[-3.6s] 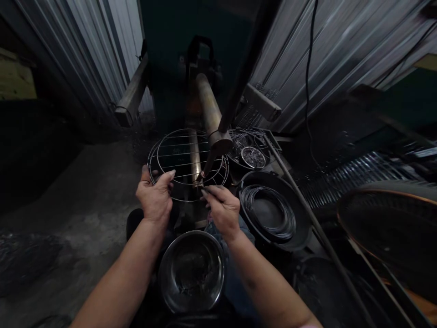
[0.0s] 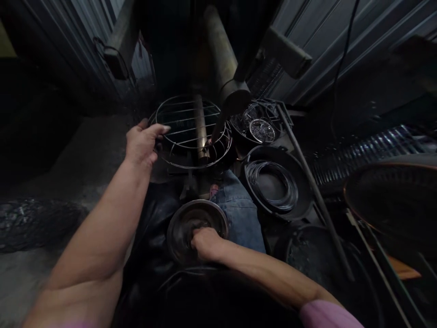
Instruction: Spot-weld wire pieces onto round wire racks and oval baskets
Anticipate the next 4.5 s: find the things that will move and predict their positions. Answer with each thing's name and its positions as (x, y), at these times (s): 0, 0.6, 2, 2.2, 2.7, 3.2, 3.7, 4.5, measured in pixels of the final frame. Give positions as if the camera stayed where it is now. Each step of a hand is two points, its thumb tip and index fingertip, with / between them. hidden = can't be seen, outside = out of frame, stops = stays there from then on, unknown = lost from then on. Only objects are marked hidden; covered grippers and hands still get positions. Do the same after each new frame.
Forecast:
round wire rack: hidden (184, 136) (190, 126) (191, 127) (193, 126) (195, 129) (191, 132) (190, 129)
short wire piece: hidden hidden hidden hidden hidden hidden (212, 166) (208, 154)
right hand: (198, 252)/(195, 249) (205, 239)/(197, 237) (210, 154)/(209, 156) (211, 153)/(209, 153) (216, 155)/(213, 155) (199, 245)/(197, 244) (214, 170)/(208, 168) (209, 156)/(207, 156)

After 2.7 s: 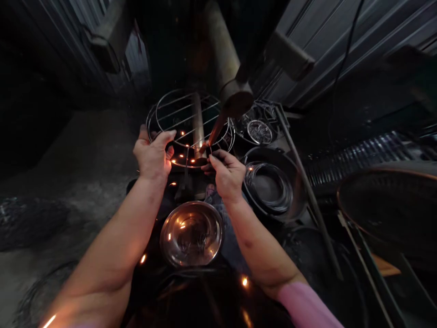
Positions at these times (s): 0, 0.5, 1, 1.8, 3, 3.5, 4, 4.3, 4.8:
short wire piece: hidden hidden (209, 169) (206, 158) (204, 157) hidden hidden hidden hidden
left hand: (174, 132)/(157, 129) (167, 122)/(156, 118) (169, 137)/(155, 134) (169, 138)/(155, 131) (171, 129)/(153, 126) (164, 116)/(158, 121) (166, 127)/(149, 124) (165, 128)/(152, 128) (164, 129)/(149, 126)
right hand: (214, 159)/(210, 158) (194, 250)/(191, 248) (212, 174)/(205, 172) (207, 159)/(205, 160) (207, 161)/(206, 160) unknown

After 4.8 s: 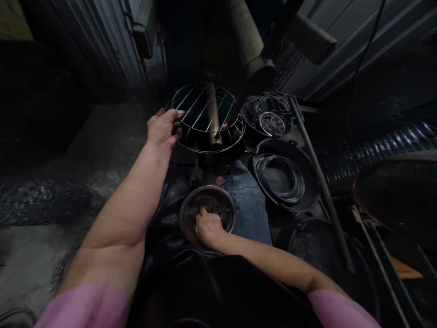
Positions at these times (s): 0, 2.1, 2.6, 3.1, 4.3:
short wire piece: hidden (248, 195) (254, 194) (254, 186) (220, 138)
left hand: (183, 111)/(169, 108) (178, 116)/(162, 115) unknown
right hand: (198, 224)/(197, 221) (247, 196)/(249, 194) (253, 193)/(257, 193) (252, 184)/(253, 187) (220, 141)/(220, 141)

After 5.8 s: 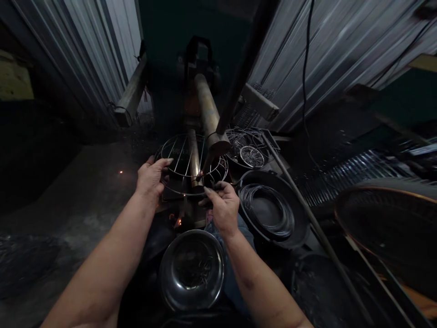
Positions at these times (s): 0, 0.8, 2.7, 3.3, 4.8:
short wire piece: hidden hidden hidden (204, 192) (203, 180)
left hand: (172, 160)/(161, 158) (178, 169)/(164, 167) (171, 157)/(161, 154) (178, 171)/(166, 172) (181, 165)/(168, 165)
right hand: (207, 188)/(213, 187) (199, 191)/(197, 190) (204, 195)/(209, 185) (205, 196)/(205, 197) (203, 183)/(202, 184)

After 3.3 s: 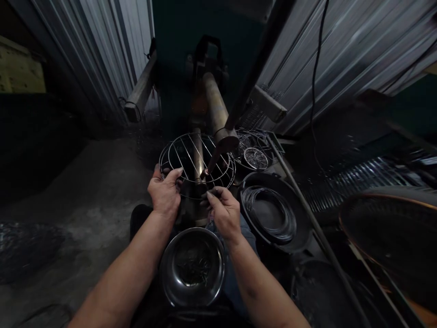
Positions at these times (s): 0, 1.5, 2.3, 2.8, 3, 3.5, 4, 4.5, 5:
short wire piece: (207, 190) (206, 178) hidden hidden hidden hidden hidden hidden hidden
short wire piece: hidden hidden hidden (211, 186) (200, 183) (206, 181) (206, 180) (206, 180) hidden
left hand: (183, 168)/(170, 169) (186, 161)/(172, 161) (179, 154)/(168, 151) (178, 157)/(167, 153) (179, 159)/(167, 156) (185, 162)/(170, 159) (186, 159)/(171, 156) (184, 160)/(170, 157) (175, 154)/(165, 151)
right hand: (208, 194)/(208, 195) (207, 181)/(205, 182) (224, 185)/(223, 180) (211, 189)/(211, 187) (201, 189)/(199, 184) (207, 185)/(204, 186) (207, 183)/(205, 184) (207, 181)/(205, 182) (181, 270)/(182, 262)

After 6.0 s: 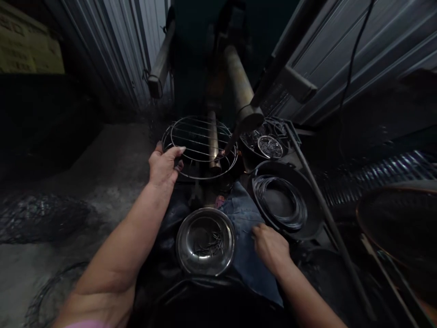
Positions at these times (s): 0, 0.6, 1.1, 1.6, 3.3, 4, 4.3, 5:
round wire rack: (199, 148) (200, 147) (195, 148) (200, 147) (209, 140) stops
short wire piece: hidden hidden (217, 182) (224, 178) (223, 157) hidden hidden hidden
left hand: (184, 147)/(171, 142) (179, 139)/(168, 137) (179, 149)/(165, 147) (182, 150)/(171, 147) (191, 137)/(178, 136) (192, 139)/(179, 139) stops
right hand: (255, 234)/(250, 237) (265, 229)/(253, 227) (226, 188)/(218, 186) (228, 178)/(224, 178) (224, 160)/(223, 161) (218, 213)/(213, 213) (212, 247)/(212, 248) (219, 235)/(218, 231)

